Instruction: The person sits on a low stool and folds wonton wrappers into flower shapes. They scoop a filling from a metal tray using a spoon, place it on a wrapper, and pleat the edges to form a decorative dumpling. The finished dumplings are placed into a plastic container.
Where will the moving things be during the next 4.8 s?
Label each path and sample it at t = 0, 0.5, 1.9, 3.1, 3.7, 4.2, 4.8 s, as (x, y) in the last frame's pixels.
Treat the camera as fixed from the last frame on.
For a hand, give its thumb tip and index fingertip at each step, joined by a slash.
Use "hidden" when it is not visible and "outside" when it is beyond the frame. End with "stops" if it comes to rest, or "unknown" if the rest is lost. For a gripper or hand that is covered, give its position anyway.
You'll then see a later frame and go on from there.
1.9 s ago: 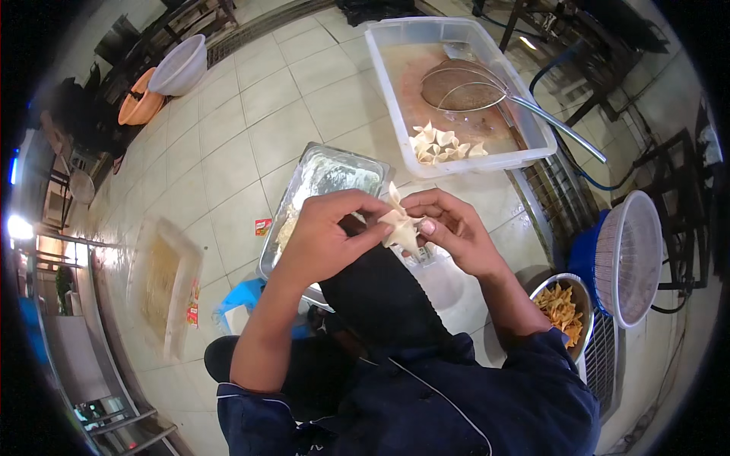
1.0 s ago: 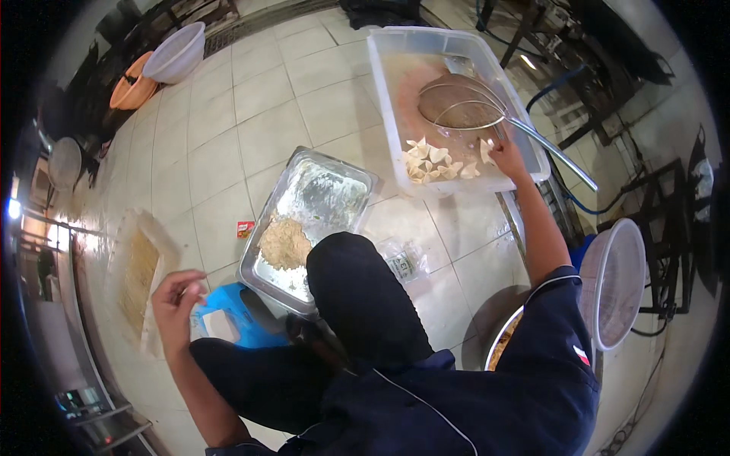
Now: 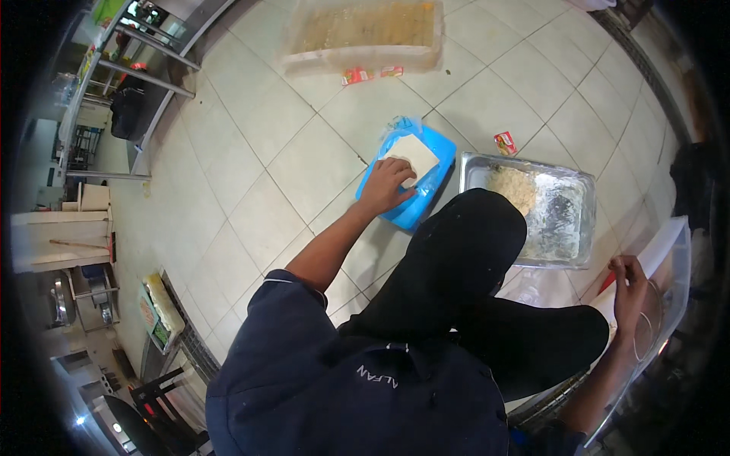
pale wonton wrapper: (413, 156) (416, 158) (358, 109) (446, 84) (442, 82) (482, 101) (532, 150)
metal spoon: hidden hidden (498, 237) (510, 219) (495, 228) (561, 168) (541, 177)
left hand: (414, 192)/(414, 178) (410, 182)/(409, 176) (325, 114)/(346, 102) (373, 53)/(439, 11) (365, 49)/(436, 9) (451, 74)/(488, 65) (505, 122)/(534, 114)
right hand: (619, 260)/(616, 264) (561, 245)/(565, 248) (517, 245)/(521, 246) (511, 233)/(516, 229) (496, 237)/(498, 231) (574, 193)/(567, 189) (552, 215)/(552, 197)

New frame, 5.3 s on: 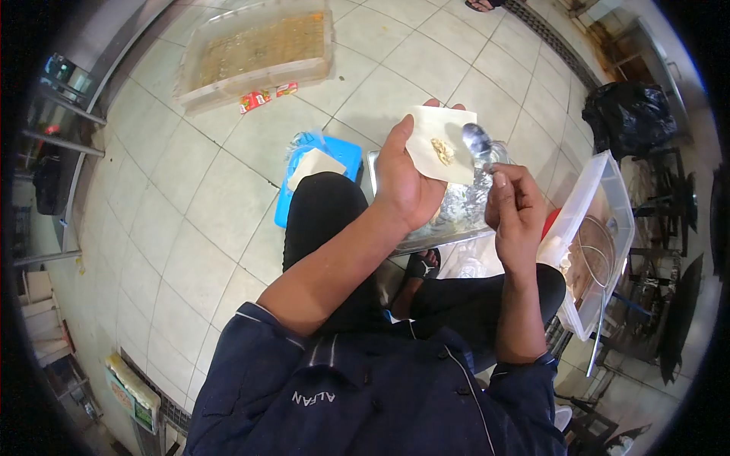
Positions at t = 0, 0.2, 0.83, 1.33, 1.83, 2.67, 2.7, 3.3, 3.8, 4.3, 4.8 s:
pale wonton wrapper: (441, 145) (445, 145) (450, 148) (421, 127) (415, 124) (406, 118) (408, 121) (407, 125) (405, 119) (428, 134) (460, 145)
metal spoon: (481, 148) (456, 153) (463, 138) (442, 193) (433, 215) (487, 123) (469, 119) (431, 147) (440, 215) hidden hidden
left hand: (413, 115)/(440, 104) (417, 117)/(445, 105) (420, 123)/(452, 116) (393, 108)/(420, 95) unknown
right hand: (499, 179)/(487, 176) (479, 178)/(474, 175) (486, 173)/(484, 157) (477, 177)/(476, 178) (441, 221)/(441, 219) (497, 156)/(491, 147) (492, 156)/(487, 146) (461, 168)/(453, 163) (443, 203)/(442, 203) (476, 145)/(456, 152) (461, 164)/(456, 168)

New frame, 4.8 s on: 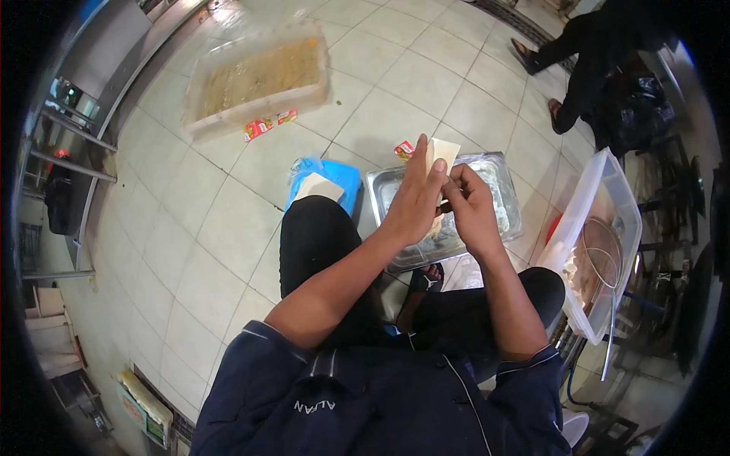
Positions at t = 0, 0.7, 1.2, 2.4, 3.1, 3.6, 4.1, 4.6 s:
pale wonton wrapper: (441, 160) (455, 158) (448, 184) (436, 152) (439, 167) (445, 167) (449, 171) (459, 191)
left hand: (439, 162)/(418, 138) (445, 180)/(427, 128) (457, 186)/(452, 169) (432, 156)/(422, 149) (445, 169)/(442, 157) (433, 162)/(435, 149) (435, 160)/(437, 147) (440, 186)/(437, 161)
right hand: (443, 178)/(440, 182) (452, 186)/(456, 183) (472, 178)/(468, 173) (454, 189)/(461, 158) (446, 190)/(455, 178) (451, 181)/(464, 170) (439, 193)/(458, 170) (454, 207)/(466, 188)

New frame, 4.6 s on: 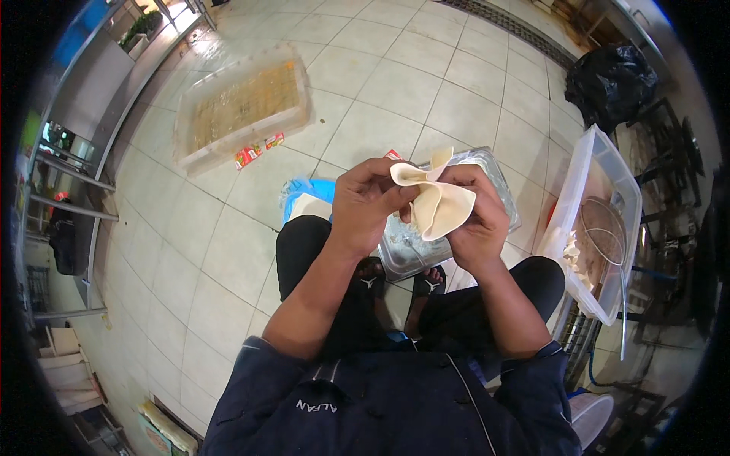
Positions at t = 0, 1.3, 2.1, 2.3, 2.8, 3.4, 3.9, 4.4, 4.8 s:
pale wonton wrapper: (431, 194) (431, 217) (427, 215) (425, 214) (426, 204) (426, 213) (423, 212) (420, 214) (423, 218)
left hand: (412, 191)/(406, 168) (413, 226)/(414, 205) (412, 224)/(416, 204) (412, 222)/(416, 202) (414, 213)/(416, 194) (410, 220)/(414, 205) (412, 219)/(413, 203) (408, 219)/(411, 205) (411, 227)/(409, 205)
right hand: (430, 210)/(437, 190) (434, 228)/(440, 207) (427, 227)/(437, 212) (429, 226)/(440, 213) (431, 220)/(440, 204) (434, 225)/(440, 202) (428, 228)/(436, 210) (427, 230)/(434, 210) (445, 235)/(446, 214)

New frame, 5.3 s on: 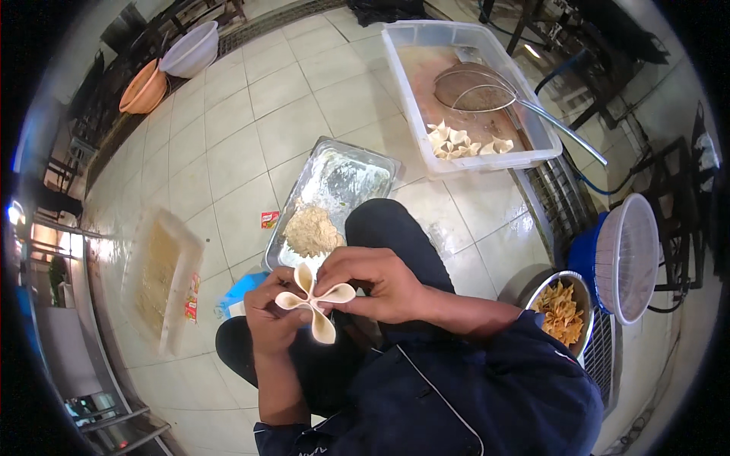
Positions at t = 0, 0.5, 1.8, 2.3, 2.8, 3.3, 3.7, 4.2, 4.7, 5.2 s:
pale wonton wrapper: (313, 302) (354, 273) (435, 110) hidden hidden hidden hidden hidden hidden hidden
pale wonton wrapper: (237, 309) (237, 309) (237, 309) (237, 309) (247, 309) (250, 306) (195, 342) (134, 305) (156, 276) (158, 277)
metal spoon: hidden hidden (330, 271) (330, 271) hidden hidden hidden (342, 268) (333, 259) (315, 251)
left hand: (310, 317)/(300, 299) (345, 286)/(337, 271) (198, 289)/(202, 274) (177, 334)/(178, 324) (267, 316)/(257, 316) (260, 317)/(261, 318) (187, 368)/(184, 349) (121, 347)/(104, 318) (135, 316)/(123, 294) (136, 318)/(123, 293)
right hand: (333, 306)/(320, 292) (376, 279)/(368, 261) (439, 106)/(442, 104) (441, 105)/(444, 100) (365, 130)/(367, 132) (329, 192)/(339, 191) (333, 192)/(341, 189) (344, 251)/(351, 242) (347, 256)/(351, 254) (335, 246)/(328, 239)

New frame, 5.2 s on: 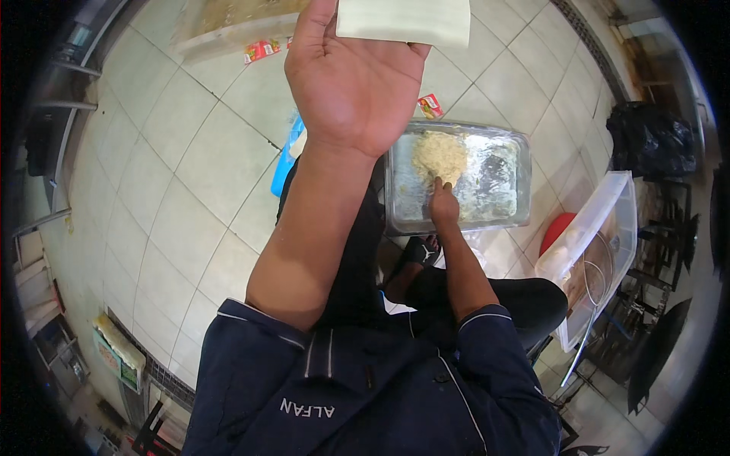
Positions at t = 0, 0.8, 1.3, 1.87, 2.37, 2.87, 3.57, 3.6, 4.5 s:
pale wonton wrapper: (404, 18) (401, 17) (494, 81) (503, 112) (495, 113) (508, 126) (467, 64) (469, 66) (542, 151)
metal spoon: (436, 182) (412, 186) (593, 148) (551, 158) (569, 161) (602, 165) (430, 212) (428, 216) hidden
left hand: outside outside (457, 48)/(501, 52) (469, 83)/(503, 85) (462, 81)/(497, 82) (488, 94)/(517, 100) (417, 40)/(458, 26) (419, 41)/(460, 28) (539, 174)/(540, 124)
right hand: (437, 193)/(438, 180) (422, 192)/(416, 191) (566, 163)/(558, 137) (535, 186)/(538, 151) (551, 180)/(541, 164) (572, 177)/(559, 160) (435, 217)/(437, 217) (431, 221)/(433, 223) (540, 172)/(530, 166)

